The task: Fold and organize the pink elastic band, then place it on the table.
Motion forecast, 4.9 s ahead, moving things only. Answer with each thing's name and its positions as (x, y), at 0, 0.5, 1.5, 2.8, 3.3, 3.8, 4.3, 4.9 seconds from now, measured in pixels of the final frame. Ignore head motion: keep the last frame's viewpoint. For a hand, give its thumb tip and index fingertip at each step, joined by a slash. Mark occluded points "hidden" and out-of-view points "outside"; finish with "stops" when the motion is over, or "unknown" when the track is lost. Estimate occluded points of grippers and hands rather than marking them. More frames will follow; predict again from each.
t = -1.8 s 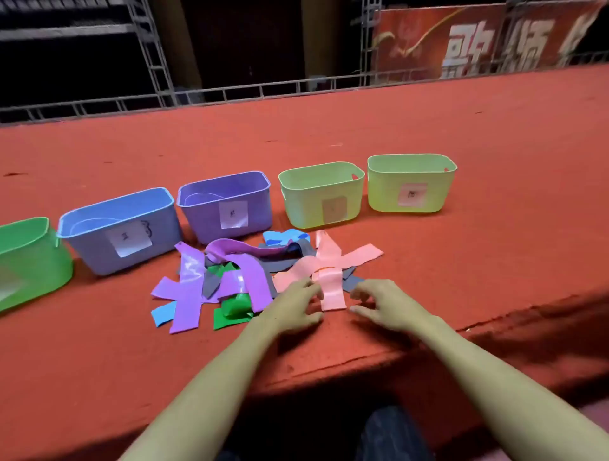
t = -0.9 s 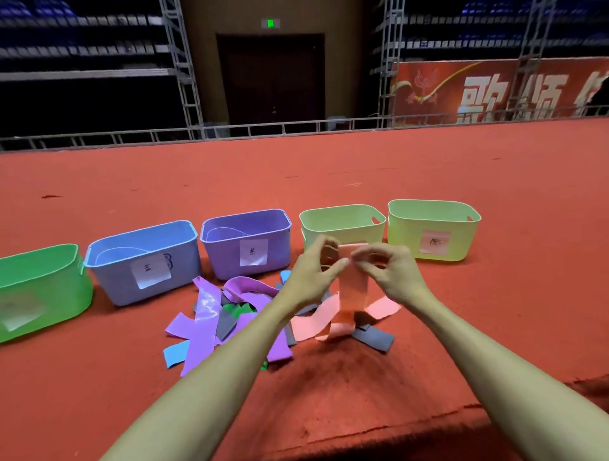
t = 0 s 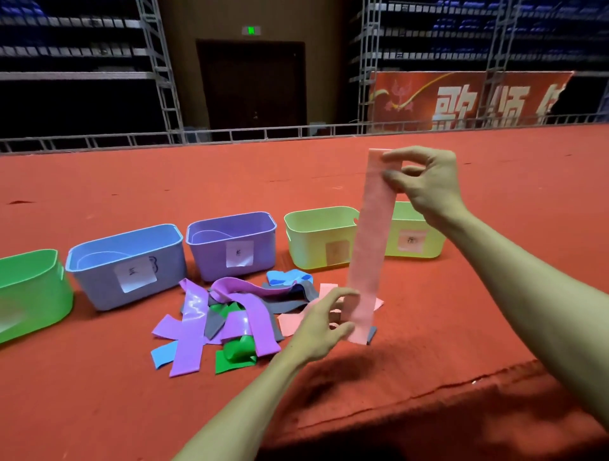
pink elastic band: (371, 247) (383, 316) (386, 321) (332, 264) (331, 265) (337, 287) (324, 264) (335, 249)
pink elastic band: (361, 304) (361, 304) (355, 299) (326, 271) (312, 263) (329, 290) (331, 266) (332, 251)
left hand: (349, 326)/(361, 296) (342, 323)/(347, 326) (359, 280)/(359, 277) (308, 187)/(310, 180) (312, 192)/(322, 189) (318, 196)/(320, 191) (311, 188)/(312, 184) (326, 259)/(322, 220)
right hand: (381, 176)/(381, 156) (391, 275)/(386, 257) (401, 286)/(398, 272) (329, 196)/(330, 186) (335, 199)/(338, 191) (333, 204)/(355, 195) (327, 206)/(321, 193) (345, 195)/(337, 180)

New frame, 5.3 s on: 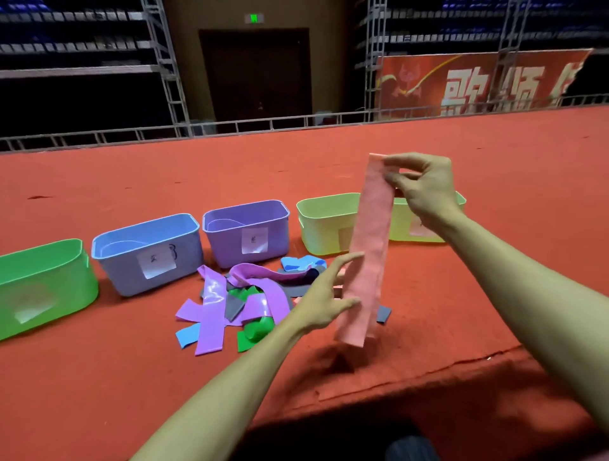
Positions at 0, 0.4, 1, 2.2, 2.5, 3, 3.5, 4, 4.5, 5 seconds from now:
pink elastic band: (369, 249) (385, 281) (385, 290) (392, 301) (377, 289) (332, 253) (340, 255) (336, 252) (328, 277) (347, 240)
pink elastic band: (370, 252) (386, 283) (386, 292) (394, 302) (379, 290) hidden hidden hidden hidden hidden
pink elastic band: (330, 303) (330, 303) (330, 303) (344, 297) (331, 275) (323, 257) (329, 257) (330, 253) (320, 274) hidden
left hand: (357, 300)/(367, 255) (358, 352)/(370, 310) (356, 339)/(362, 319) (332, 262)/(335, 253) (318, 234)/(321, 228) (312, 192)/(306, 184) (311, 189)/(310, 182) (322, 191)/(321, 184) (317, 188)/(318, 181) (335, 224)/(326, 177)
right hand: (384, 176)/(381, 160) (403, 212)/(401, 199) (394, 234)/(391, 220) (398, 253)/(396, 241) (375, 234)/(373, 221) (333, 201)/(332, 190) (337, 194)/(335, 181) (337, 197)/(333, 188) (337, 202)/(334, 191) (346, 177)/(343, 167)

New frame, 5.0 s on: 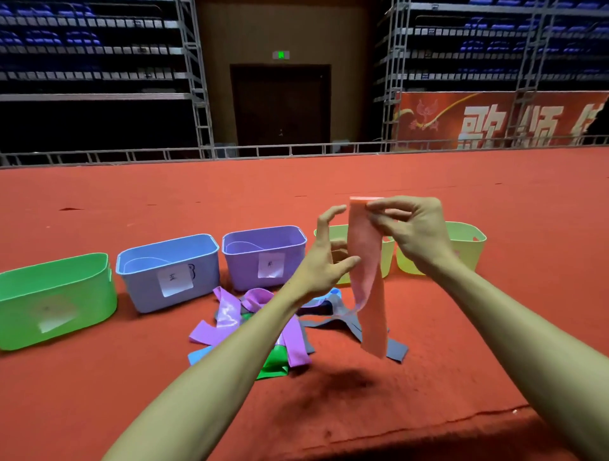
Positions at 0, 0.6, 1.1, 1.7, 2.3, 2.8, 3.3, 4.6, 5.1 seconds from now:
pink elastic band: (367, 276) (401, 280) (406, 342) (401, 364) (402, 366) (403, 365) (402, 363) (402, 363) (407, 343)
left hand: (356, 258)/(349, 213) (382, 331)/(388, 288) (384, 380)/(392, 351) (374, 410)/(376, 399) (378, 406)/(377, 403) (374, 407)/(376, 402) (377, 402)/(376, 402) (373, 374)/(370, 392) (379, 397)/(393, 369)
right hand: (369, 214)/(367, 205) (420, 199)/(422, 190) (429, 285)/(431, 277) (426, 325)/(428, 317) (426, 325)/(427, 318) (426, 324)/(428, 318) (426, 324)/(427, 318) (427, 324)/(427, 317) (429, 292)/(433, 279)

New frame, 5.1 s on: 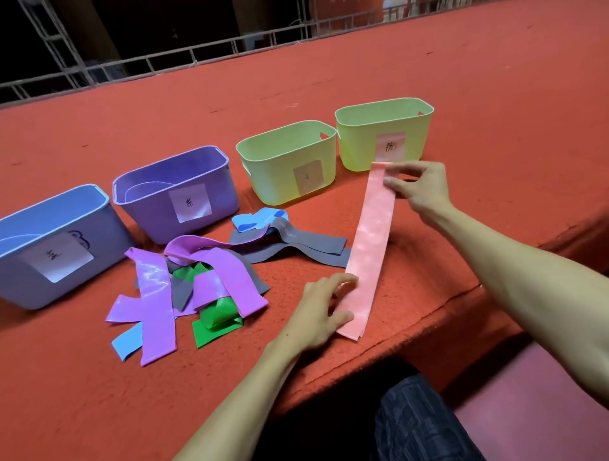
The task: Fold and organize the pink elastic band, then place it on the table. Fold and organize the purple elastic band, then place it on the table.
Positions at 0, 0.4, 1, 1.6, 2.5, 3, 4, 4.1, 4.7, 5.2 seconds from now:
pink elastic band: (370, 250) (352, 229) (120, 261) (3, 382) (31, 399) (40, 396) (28, 403) stops
purple elastic band: (155, 304) (155, 304) (155, 304) (155, 304) (155, 304) (155, 304) (155, 304) (149, 302) (138, 275) (156, 234)
left hand: (349, 313)/(358, 281) (346, 318)/(350, 268) (175, 353)/(162, 295) outside/(35, 394) (35, 457)/(41, 407) outside/(59, 376) (152, 359)/(151, 348) (150, 351)/(150, 353) (75, 257)/(75, 247) (72, 173)/(36, 139)
right hand: (384, 184)/(386, 168) (358, 138)/(358, 122) (146, 138)/(135, 116) (37, 278)/(33, 270) (64, 309)/(66, 300) (54, 325)/(69, 300) (198, 350)/(196, 342) (205, 353)/(202, 344) (135, 269)/(120, 269) (69, 126)/(18, 92)

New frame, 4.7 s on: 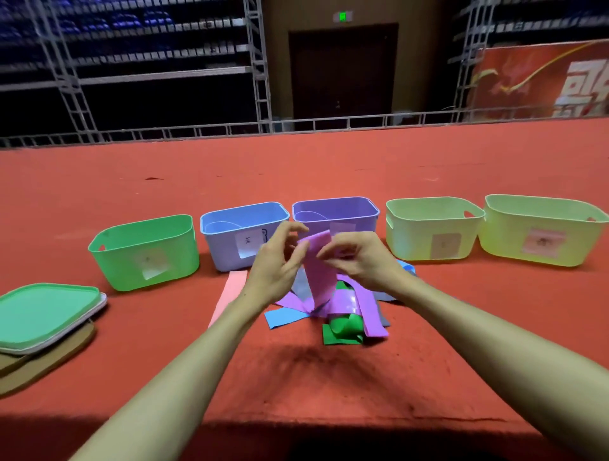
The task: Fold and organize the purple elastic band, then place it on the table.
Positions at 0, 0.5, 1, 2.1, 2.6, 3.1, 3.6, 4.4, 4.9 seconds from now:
purple elastic band: (320, 269) (351, 248) (419, 220) (452, 272) (451, 283) (455, 280) (443, 238) (434, 220) (434, 252)
purple elastic band: (364, 299) (364, 299) (364, 299) (364, 299) (360, 289) (375, 265) (370, 219) (413, 220) (420, 239)
left hand: (308, 243)/(310, 238) (344, 199)/(348, 181) (417, 266)/(425, 235) (427, 340)/(440, 307) (362, 325)/(365, 323) (368, 255)/(380, 251) (383, 175)/(393, 166) (407, 156)/(422, 141) (424, 152)/(436, 121)
right hand: (326, 263)/(320, 260) (350, 175)/(342, 157) (438, 135)/(437, 106) (477, 199)/(477, 179) (459, 235)/(456, 218) (469, 222)/(467, 202) (462, 173)/(462, 155) (451, 146)/(451, 136) (453, 149)/(455, 138)

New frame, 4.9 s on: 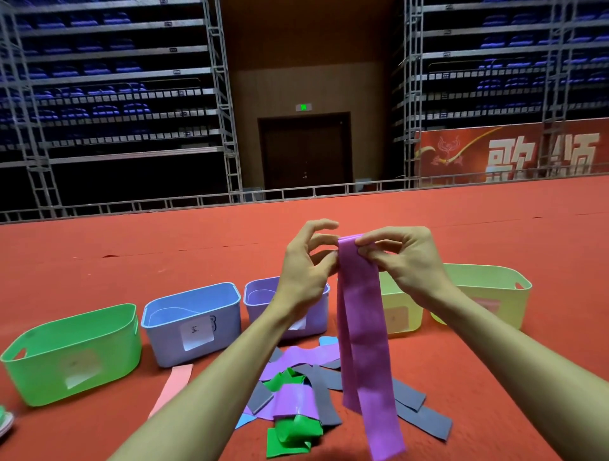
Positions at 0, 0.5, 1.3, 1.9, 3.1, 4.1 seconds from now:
purple elastic band: (368, 342) (361, 326) (374, 338) (355, 332) (392, 325) (386, 393)
purple elastic band: (348, 333) (360, 327) (376, 341) (359, 337) (393, 351) (362, 413)
left hand: (338, 253)/(341, 229) (336, 261)/(352, 241) (345, 255)/(346, 253) (342, 250)/(340, 252) (383, 410)/(385, 357) (224, 401)/(223, 403)
right hand: (360, 251)/(356, 246) (362, 257)/(363, 248) (358, 259)/(374, 257) (357, 274)/(356, 261) (399, 254)/(401, 229) (384, 356)/(376, 337)

